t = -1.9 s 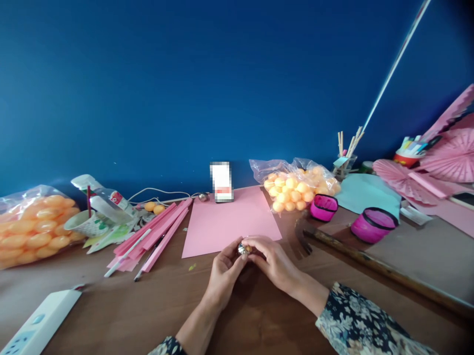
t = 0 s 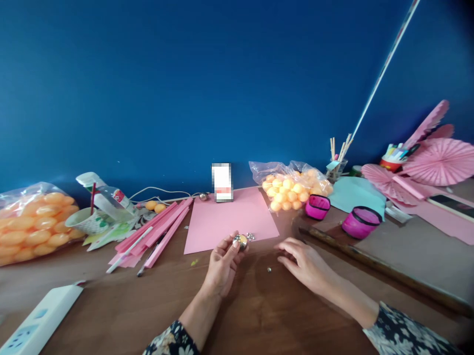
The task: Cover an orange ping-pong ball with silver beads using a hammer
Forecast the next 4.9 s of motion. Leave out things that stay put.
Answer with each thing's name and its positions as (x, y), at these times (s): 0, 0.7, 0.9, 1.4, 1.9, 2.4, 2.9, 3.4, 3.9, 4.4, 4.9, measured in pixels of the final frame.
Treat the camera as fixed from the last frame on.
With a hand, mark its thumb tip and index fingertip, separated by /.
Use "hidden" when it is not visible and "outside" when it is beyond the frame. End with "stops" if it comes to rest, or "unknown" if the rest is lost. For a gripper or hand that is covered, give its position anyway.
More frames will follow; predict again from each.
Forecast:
small silver bead tack: (269, 269) (258, 251) (255, 246) (247, 234) stops
right hand: (282, 256)/(277, 250) (271, 266)/(269, 270) (266, 255)/(264, 258) (252, 234)/(250, 236) (251, 238)/(251, 240) (254, 236)/(250, 239) (252, 237)/(251, 241) (250, 241)/(249, 245) stops

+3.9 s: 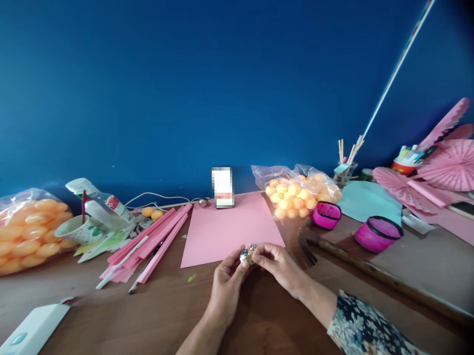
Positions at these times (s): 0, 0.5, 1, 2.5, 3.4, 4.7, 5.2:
left hand: (246, 261)/(244, 245) (246, 261)/(244, 245) (247, 262)/(244, 245) (244, 259)/(242, 243) (242, 260)/(243, 248) (245, 260)/(252, 254) (242, 257)/(250, 255)
right hand: (254, 257)/(255, 260) (253, 258)/(255, 262) (254, 257)/(255, 263) (253, 253)/(253, 255) (251, 273)/(246, 254) (252, 278)/(245, 255) (249, 271)/(244, 253)

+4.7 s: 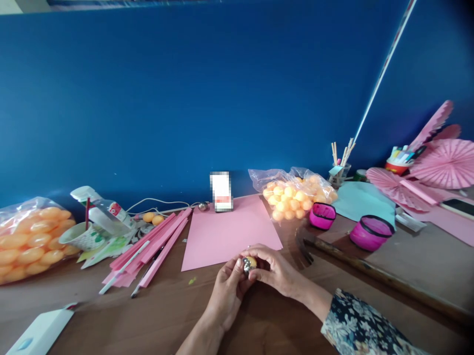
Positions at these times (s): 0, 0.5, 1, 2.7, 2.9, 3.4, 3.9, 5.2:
orange ping-pong ball with silver studs: (250, 264) (249, 263) (232, 255) (231, 258) (232, 259) (234, 258) (233, 258) (229, 252)
wooden-handled claw hammer: (363, 266) (363, 266) (363, 266) (363, 266) (363, 266) (355, 267) (344, 269) (287, 286)
left hand: (243, 260)/(250, 255) (240, 258)/(248, 255) (227, 254)/(233, 245) (225, 254)/(233, 248) (226, 254)/(233, 247) (227, 254)/(234, 248) (226, 254)/(234, 247) (228, 253)/(226, 243)
right hand: (249, 277)/(243, 255) (247, 271)/(242, 254) (298, 264)/(291, 244) unknown

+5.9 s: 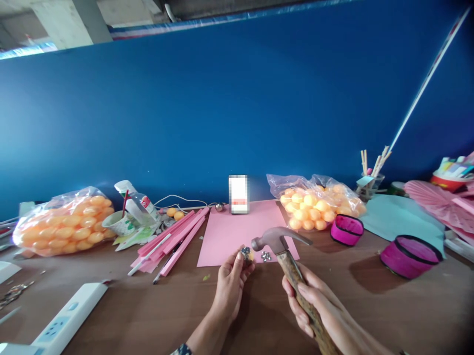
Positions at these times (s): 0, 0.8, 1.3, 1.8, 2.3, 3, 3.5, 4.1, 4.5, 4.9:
wooden-handled claw hammer: (304, 300) (300, 298) (309, 295) (309, 295) (307, 295) (310, 294) (313, 295) (306, 299) stops
left hand: (243, 255)/(244, 246) (255, 263)/(248, 247) (251, 259)/(246, 246) (249, 260)/(249, 248) (249, 258)/(254, 254) (239, 254)/(250, 256) (238, 255)/(250, 264) (240, 255)/(249, 256) (239, 255)/(250, 260) (241, 255)/(250, 256)
right hand: (295, 280)/(283, 274) (295, 281)/(282, 272) (297, 276)/(288, 274) (298, 274)/(291, 278) (296, 275)/(289, 278) (298, 274)/(293, 280) (301, 274)/(295, 283) (297, 280)/(288, 280) (295, 280)/(286, 284) (296, 277)/(285, 275)

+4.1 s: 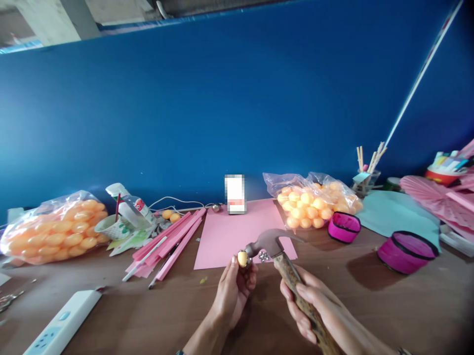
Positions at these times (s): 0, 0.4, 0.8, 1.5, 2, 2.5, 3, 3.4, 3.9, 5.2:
left hand: (236, 256)/(247, 257) (236, 257)/(247, 262) (238, 256)/(247, 257) (239, 257)/(243, 255) (243, 258)/(246, 255) (247, 260)/(239, 244) (248, 261)/(244, 255) (246, 260)/(245, 250) (242, 256)/(243, 251) (246, 259)/(241, 248)

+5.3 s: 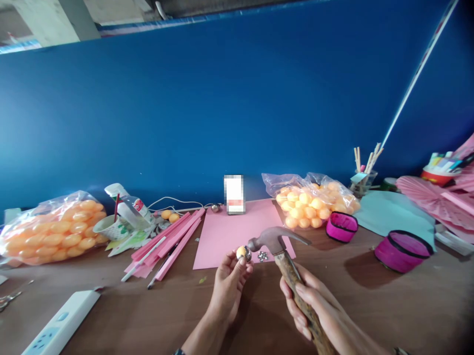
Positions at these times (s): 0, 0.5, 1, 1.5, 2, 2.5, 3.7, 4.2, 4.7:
wooden-handled claw hammer: (302, 300) (303, 300) (299, 301) (343, 306) (367, 312) (373, 304) (390, 294) stops
right hand: (292, 281)/(282, 276) (292, 281)/(281, 274) (291, 281)/(281, 277) (316, 275)/(303, 254) (347, 292)/(334, 269) (352, 285)/(339, 268) (307, 273)/(296, 257) (262, 259)/(259, 253) (263, 255)/(262, 256)

